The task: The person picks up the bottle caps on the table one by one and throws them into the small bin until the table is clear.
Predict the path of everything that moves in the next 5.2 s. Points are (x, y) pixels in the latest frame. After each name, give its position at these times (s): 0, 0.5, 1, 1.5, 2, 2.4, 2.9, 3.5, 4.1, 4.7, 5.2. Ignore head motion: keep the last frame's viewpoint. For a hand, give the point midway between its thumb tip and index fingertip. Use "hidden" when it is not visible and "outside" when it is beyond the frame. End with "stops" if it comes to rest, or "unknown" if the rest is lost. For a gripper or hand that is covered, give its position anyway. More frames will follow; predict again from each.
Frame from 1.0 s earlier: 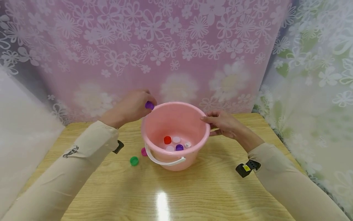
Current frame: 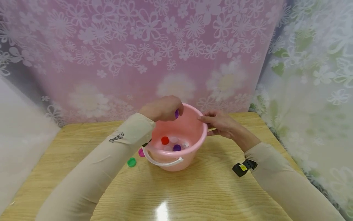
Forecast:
purple bottle cap: (176, 114) (177, 114) (176, 130) (182, 139) stops
green bottle cap: (132, 162) (132, 162) (132, 162) (132, 162) (132, 162) (132, 162) (130, 158) (130, 160) (129, 159) (122, 117) (150, 106)
left hand: (183, 115) (184, 118) (182, 118) (160, 98) (139, 134) (139, 154) (138, 161) (133, 163) (134, 161) (132, 118) (158, 108)

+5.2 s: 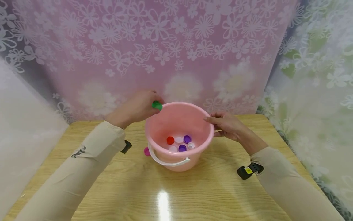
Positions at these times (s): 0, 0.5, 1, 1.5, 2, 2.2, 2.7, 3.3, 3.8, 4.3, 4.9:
green bottle cap: (157, 106) (173, 107) (175, 109) (174, 115) (183, 135) stops
magenta bottle cap: (148, 152) (148, 152) (148, 152) (148, 152) (148, 152) (148, 152) (148, 152) (149, 148) (150, 151) (150, 153) (131, 131)
left hand: (165, 108) (180, 110) (181, 112) (183, 113) (171, 102) (154, 104) (151, 139) (155, 152) (157, 154) (152, 155) (138, 130)

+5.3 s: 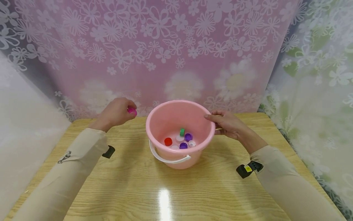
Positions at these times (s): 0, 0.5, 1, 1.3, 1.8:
magenta bottle cap: (132, 112) (154, 104) (169, 117) (170, 119) (171, 137)
left hand: (139, 112) (161, 105) (176, 119) stops

